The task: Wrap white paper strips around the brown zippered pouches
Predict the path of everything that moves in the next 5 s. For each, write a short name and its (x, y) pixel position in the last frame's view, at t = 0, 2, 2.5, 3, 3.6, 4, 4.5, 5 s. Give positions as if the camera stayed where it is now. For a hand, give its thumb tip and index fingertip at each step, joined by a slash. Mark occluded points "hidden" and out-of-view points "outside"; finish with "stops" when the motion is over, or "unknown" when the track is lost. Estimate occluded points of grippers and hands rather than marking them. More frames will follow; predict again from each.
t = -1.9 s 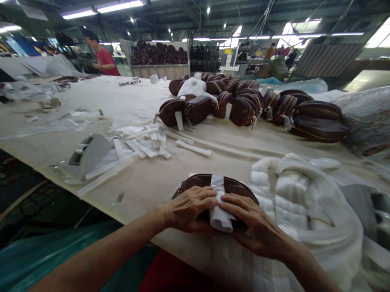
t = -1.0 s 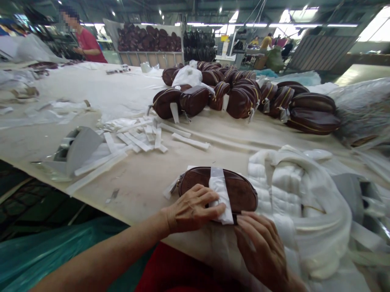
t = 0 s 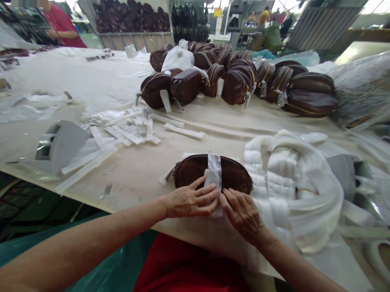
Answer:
long white foam sleeve: hidden hidden hidden outside (240, 214) (231, 211) (229, 211) (227, 208)

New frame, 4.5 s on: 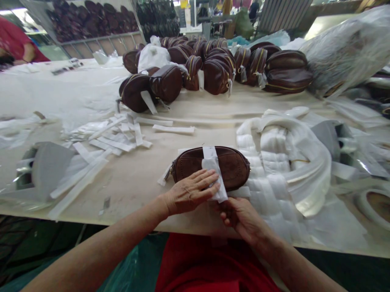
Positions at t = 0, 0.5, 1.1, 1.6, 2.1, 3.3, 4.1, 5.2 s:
white paper wrapping strip: (213, 172) (212, 171) (210, 169) (210, 167) (210, 167) (212, 171) (213, 188) (210, 172)
long white foam sleeve: (232, 194) (229, 193) hidden hidden (203, 194) stops
left hand: (209, 196)/(218, 188) (209, 193)/(218, 187) (207, 193)/(215, 187) (209, 195)/(212, 191) (218, 194)/(219, 186) (215, 192)/(219, 187) (213, 193)/(219, 188) (208, 199)/(212, 199)
right hand: (217, 200)/(217, 203) (217, 196)/(218, 197) (225, 196)/(217, 192) (223, 195)/(215, 194) (224, 197)/(215, 196) (233, 218)/(215, 208) (229, 236)/(216, 233) (215, 163)/(210, 170)

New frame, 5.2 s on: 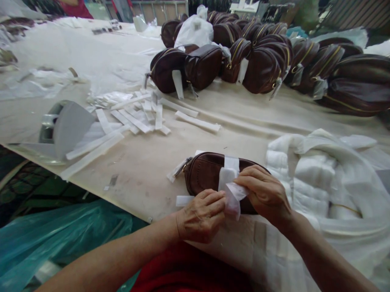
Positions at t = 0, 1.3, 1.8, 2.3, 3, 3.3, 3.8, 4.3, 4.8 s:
white paper wrapping strip: (232, 188) (233, 178) (233, 181) (235, 182) (236, 182) (235, 181) (232, 176) stops
left hand: (220, 218)/(224, 218) (233, 199)/(231, 193) (228, 196)/(233, 192) (234, 200)/(233, 194) (233, 196)/(231, 192) (232, 195)/(234, 193) (229, 200)/(233, 191) (232, 198)/(232, 190) (231, 199)/(232, 194)
right hand: (242, 181)/(234, 187) (232, 164)/(234, 169) outside outside outside outside (242, 167)/(245, 175) (229, 165)/(231, 159) (239, 169)/(227, 169)

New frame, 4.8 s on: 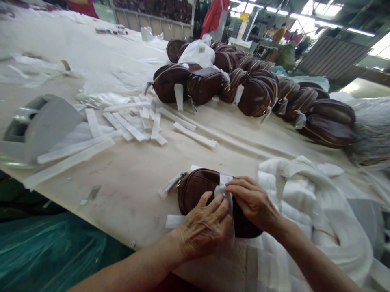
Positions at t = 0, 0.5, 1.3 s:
white paper wrapping strip: (225, 197) (226, 200) (222, 207)
left hand: (226, 223)/(227, 218) (228, 229)/(223, 225) (203, 180)/(195, 177)
right hand: (236, 192)/(224, 190) (240, 235)/(223, 232) (250, 192)/(247, 180)

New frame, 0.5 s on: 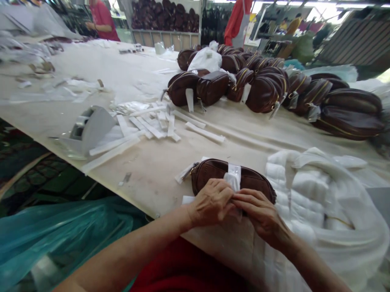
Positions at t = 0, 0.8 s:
white paper wrapping strip: (233, 180) (230, 189)
left hand: (234, 203)/(230, 200) (213, 166)/(206, 166)
right hand: (245, 208)/(230, 204) (255, 176)/(254, 168)

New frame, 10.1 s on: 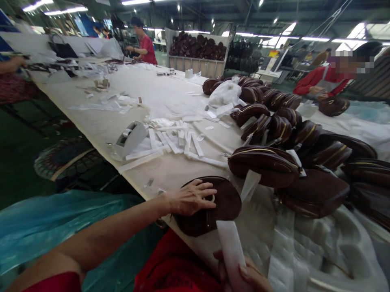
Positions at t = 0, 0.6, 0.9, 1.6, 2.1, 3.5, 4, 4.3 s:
long white foam sleeve: hidden hidden (240, 242) (228, 218) (226, 213) (220, 206) stops
brown zippered pouch: (207, 206) (207, 203) (207, 204) (205, 202) (204, 202) (199, 203) stops
left hand: (204, 207)/(214, 208) (213, 202)/(214, 200) (209, 201)/(214, 202) (203, 198)/(216, 186) (199, 200)/(215, 187) (199, 203)/(211, 187) (203, 201)/(209, 187) (202, 202)/(209, 189)

